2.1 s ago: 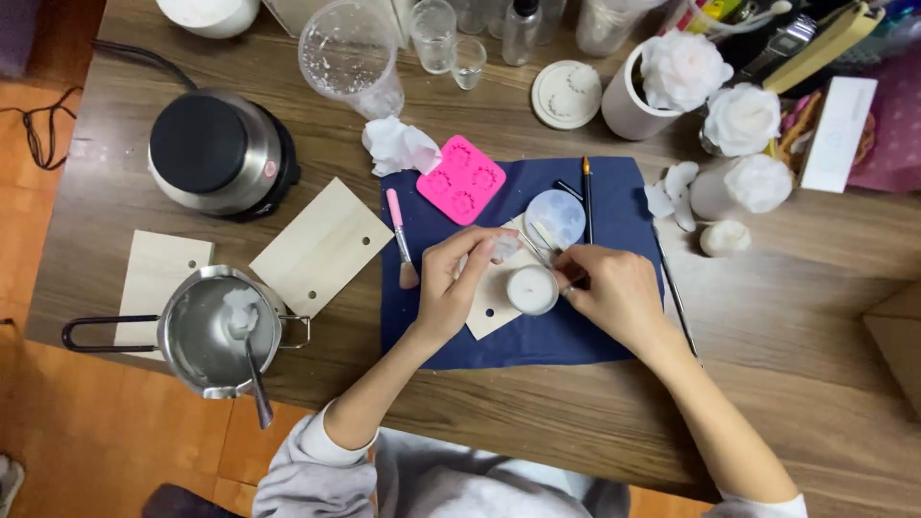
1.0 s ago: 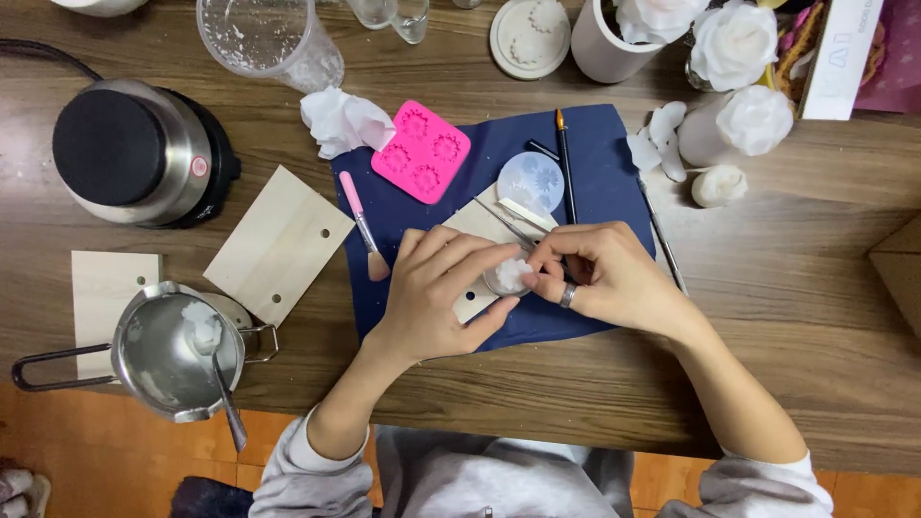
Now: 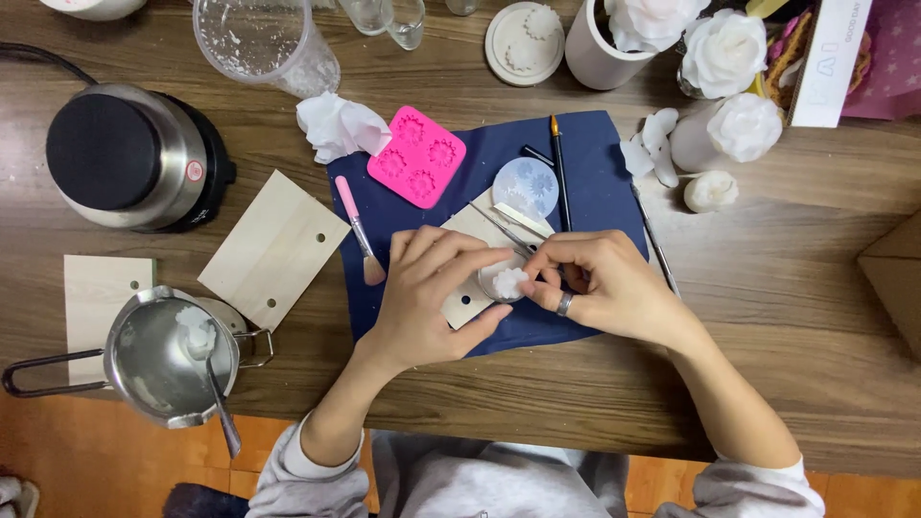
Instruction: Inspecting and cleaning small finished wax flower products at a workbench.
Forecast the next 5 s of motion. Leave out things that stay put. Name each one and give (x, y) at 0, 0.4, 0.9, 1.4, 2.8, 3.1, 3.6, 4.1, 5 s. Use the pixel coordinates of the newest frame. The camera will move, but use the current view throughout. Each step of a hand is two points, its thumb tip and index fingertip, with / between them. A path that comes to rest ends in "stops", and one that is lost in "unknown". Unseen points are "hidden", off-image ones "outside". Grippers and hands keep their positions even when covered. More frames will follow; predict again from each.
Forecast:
left hand: (506, 303)/(514, 252) (504, 291)/(511, 266) (504, 288)/(509, 264) (506, 287)/(509, 265) (508, 287)/(508, 263) (510, 287)/(509, 263) (509, 286)/(511, 261) (510, 287)/(511, 261) (500, 277)/(504, 277)
right hand: (528, 289)/(526, 288) (526, 286)/(525, 288) (522, 279)/(523, 282) (524, 278)/(524, 278) (523, 273)/(525, 262) (524, 274)/(526, 263) stops

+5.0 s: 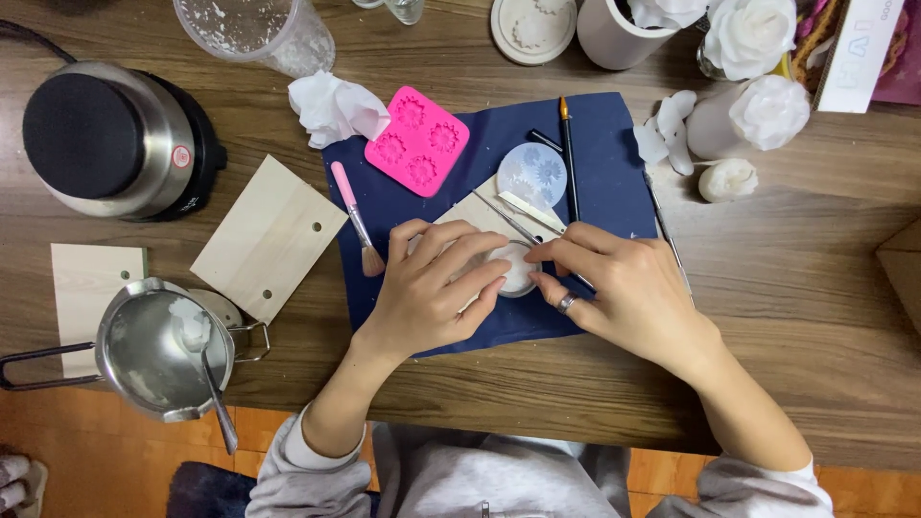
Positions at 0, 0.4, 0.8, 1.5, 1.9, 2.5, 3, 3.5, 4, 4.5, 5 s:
left hand: (503, 273)/(507, 273) (503, 271)/(508, 275) (504, 270)/(509, 272) (494, 263)/(498, 269) (495, 262)/(501, 266) (496, 267)/(502, 268) (481, 261)/(504, 262) (484, 261)/(500, 260) (484, 260)/(503, 261) (495, 271)/(505, 275) (483, 280)/(502, 285)
right hand: (539, 274)/(535, 264) (536, 277)/(533, 267) (533, 278)/(531, 269) (524, 277)/(518, 272) (520, 270)/(516, 270) (568, 233)/(560, 229) (520, 283)/(533, 286) (519, 267)/(540, 283) (527, 265)/(543, 283) (567, 225)/(573, 228) (523, 272)/(542, 286)

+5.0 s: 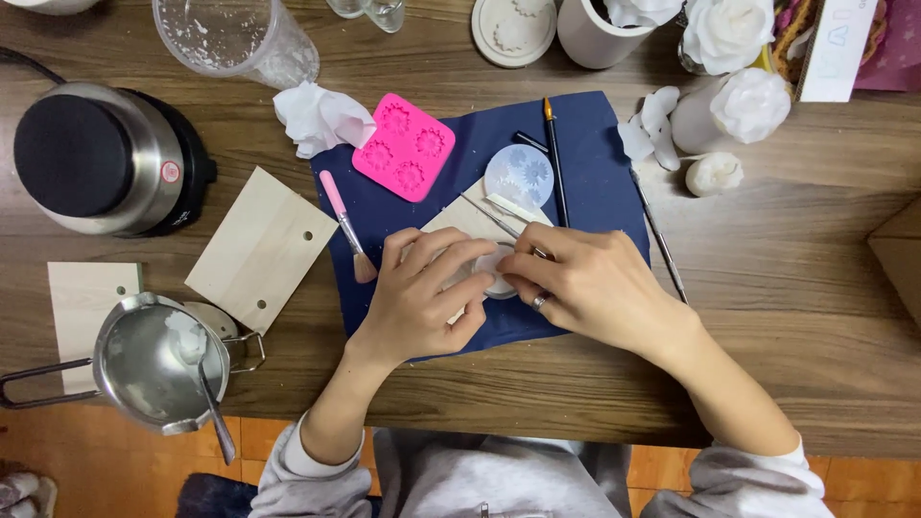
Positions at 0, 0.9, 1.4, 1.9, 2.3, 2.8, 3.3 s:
left hand: (471, 282)/(490, 286) (473, 283)/(493, 282) (476, 278)/(491, 273) (476, 273)/(493, 266) (479, 274)/(493, 265) (475, 275)/(493, 272) (478, 283)/(487, 287)
right hand: (509, 273)/(529, 287) (526, 287)/(550, 303) (537, 289)/(538, 292) (536, 295)/(521, 292) (538, 266)/(545, 277) (522, 278)/(532, 290) (508, 277)/(519, 287)

